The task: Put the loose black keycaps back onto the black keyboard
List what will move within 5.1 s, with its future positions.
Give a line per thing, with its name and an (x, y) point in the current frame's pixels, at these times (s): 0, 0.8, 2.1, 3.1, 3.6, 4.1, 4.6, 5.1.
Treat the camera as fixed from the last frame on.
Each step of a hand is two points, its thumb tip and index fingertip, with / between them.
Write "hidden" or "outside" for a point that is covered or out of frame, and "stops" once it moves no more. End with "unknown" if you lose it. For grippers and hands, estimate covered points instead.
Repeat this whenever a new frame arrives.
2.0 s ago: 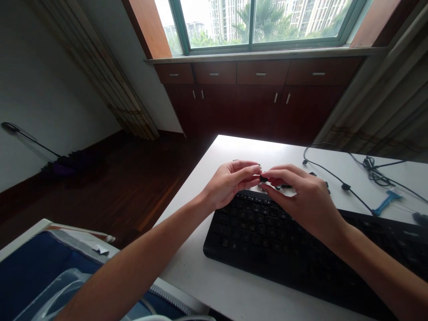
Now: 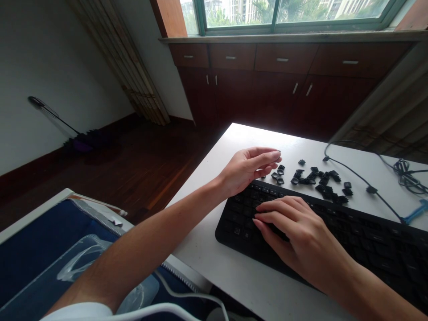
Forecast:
black keycap: hidden hidden hidden hidden hidden hidden (253, 124) (257, 132)
left hand: (281, 153)/(281, 153) (253, 125)/(255, 125) (264, 135)/(265, 135) (268, 141)/(271, 142) (269, 142)/(272, 142) (269, 141)/(272, 142) (249, 125)/(256, 123) (250, 131)/(264, 127)
right hand: (264, 222)/(257, 221) (231, 183)/(232, 178) (262, 223)/(256, 220) (265, 222)/(259, 225) (264, 218)/(258, 206) (264, 231)/(255, 227) (238, 177)/(242, 184) (236, 180)/(236, 175)

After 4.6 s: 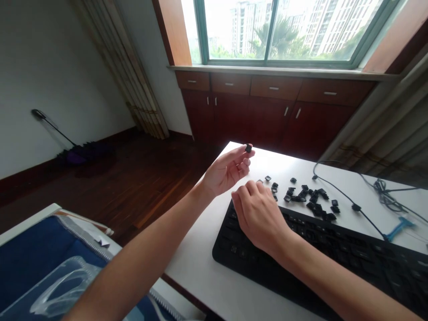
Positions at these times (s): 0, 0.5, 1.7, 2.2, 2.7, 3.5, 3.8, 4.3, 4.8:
black keycap: (249, 148) (252, 155) (279, 178) (328, 206) (281, 219) (257, 214) (257, 213) hidden hidden
left hand: (246, 149)/(252, 147) (247, 154)/(258, 151) (276, 174)/(283, 185) (280, 182)/(280, 184) (267, 187)/(267, 188) (266, 186)/(263, 189) (265, 186)/(261, 187) (242, 161)/(243, 154) (249, 166)/(250, 158)
right hand: (236, 194)/(239, 201) (234, 197)/(234, 192) (288, 183)/(281, 176) (331, 216)/(327, 203) (288, 222)/(283, 225) (265, 219)/(257, 216) (262, 213)/(260, 217) (246, 184)/(245, 187) (264, 174)/(259, 183)

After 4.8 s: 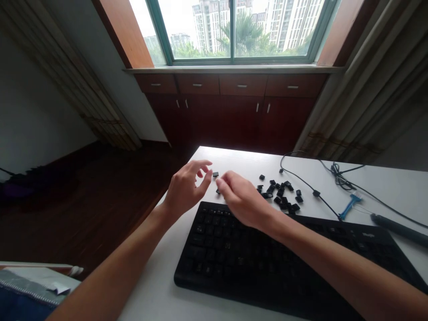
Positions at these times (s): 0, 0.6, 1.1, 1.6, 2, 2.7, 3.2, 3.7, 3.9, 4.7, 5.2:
black keycap puller with wire loops: (400, 229) (400, 229) (400, 229) (400, 229) (405, 232) (376, 194) (357, 201) (357, 201) (366, 210) (376, 234) (374, 232)
black keycap: hidden hidden hidden hidden hidden hidden hidden (291, 191) (301, 198) (320, 212) (322, 215)
left hand: (211, 174)/(212, 165) (241, 209)/(266, 193) (321, 308)/outside (265, 190)/(284, 176) (254, 198)/(259, 190) (273, 198)/(274, 195) (275, 201)/(278, 199) (290, 195)/(292, 193) (307, 207)/(303, 199) (328, 231)/(324, 212) (324, 231)/(330, 211)
right hand: (222, 182)/(221, 191) (275, 179)/(265, 196) (295, 235)/(263, 213) (360, 222)/(347, 222) (411, 243)/(404, 232) (379, 208)/(354, 201) (368, 201)/(349, 195) (364, 202)/(348, 196) (357, 211)/(346, 200) (348, 236)/(354, 225) (351, 233)/(349, 220)

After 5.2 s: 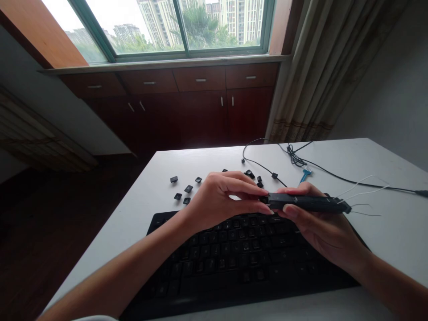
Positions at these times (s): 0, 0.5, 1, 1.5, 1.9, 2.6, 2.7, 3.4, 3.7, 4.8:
black keycap puller with wire loops: (308, 204) (313, 203) (313, 202) (311, 204) (319, 202) (318, 202) (318, 202) (318, 189) (316, 191) (311, 195)
black keycap: (264, 200) (267, 198) (270, 204) (270, 207) (273, 198) (273, 198) (273, 197) (256, 200) hidden hidden
left hand: (266, 216)/(271, 195) (261, 211)/(271, 194) (261, 210)/(270, 199) (263, 212)/(268, 203) (267, 207)/(272, 195) (267, 207)/(275, 195) (267, 205)/(274, 193) (258, 208)/(264, 202) (269, 234)/(278, 224) (203, 183)/(202, 181)
right hand: (289, 210)/(288, 198) (292, 212)/(292, 199) (297, 209)/(295, 197) (298, 211)/(294, 199) (301, 209)/(306, 199) (298, 209)/(301, 196) (299, 208)/(300, 195) (302, 190)/(296, 181) (301, 190)/(295, 182) (299, 200)/(292, 186)

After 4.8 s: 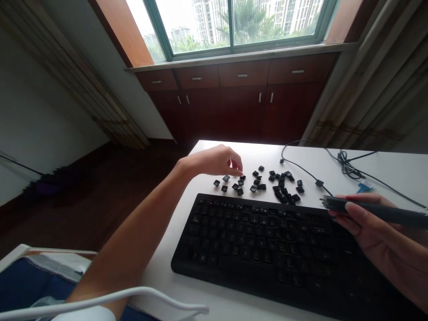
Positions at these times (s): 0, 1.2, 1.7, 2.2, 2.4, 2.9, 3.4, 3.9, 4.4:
black keycap puller with wire loops: (381, 212) (368, 210) (367, 210) (366, 210) (371, 213) (371, 211) (372, 212) (370, 211) (368, 211)
left hand: (243, 174)/(241, 172) (234, 191)/(241, 186) (212, 187)/(218, 178) (219, 184)/(221, 178) (231, 186)/(236, 183) (241, 194)/(246, 194) (247, 189)/(251, 183) (247, 186)/(240, 184) (230, 184)/(232, 182)
right hand: (358, 214)/(347, 197) (357, 226)/(353, 199) unknown

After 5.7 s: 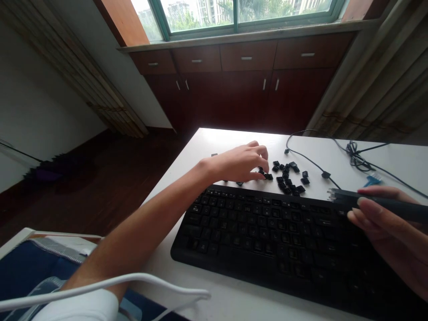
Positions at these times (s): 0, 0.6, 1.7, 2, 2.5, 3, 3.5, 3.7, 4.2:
black keycap puller with wire loops: (386, 205) (393, 208) (399, 208) (404, 207) (409, 207) (409, 208) (406, 210) stops
black keycap: hidden hidden hidden (281, 185) (295, 220) (302, 231) (300, 225) stops
left hand: (265, 180)/(269, 174) (266, 175)/(274, 175) (271, 181)/(280, 180) (277, 188)/(289, 186) (289, 221)/(300, 223) (295, 233)/(308, 236) (297, 234)/(301, 218) (296, 231)/(301, 224) (295, 231)/(301, 228)
right hand: (363, 219)/(365, 194) (365, 219)/(362, 195) (365, 208)/(360, 191) (369, 204)/(361, 191) (373, 205)/(362, 189) (370, 205)/(363, 191) stops

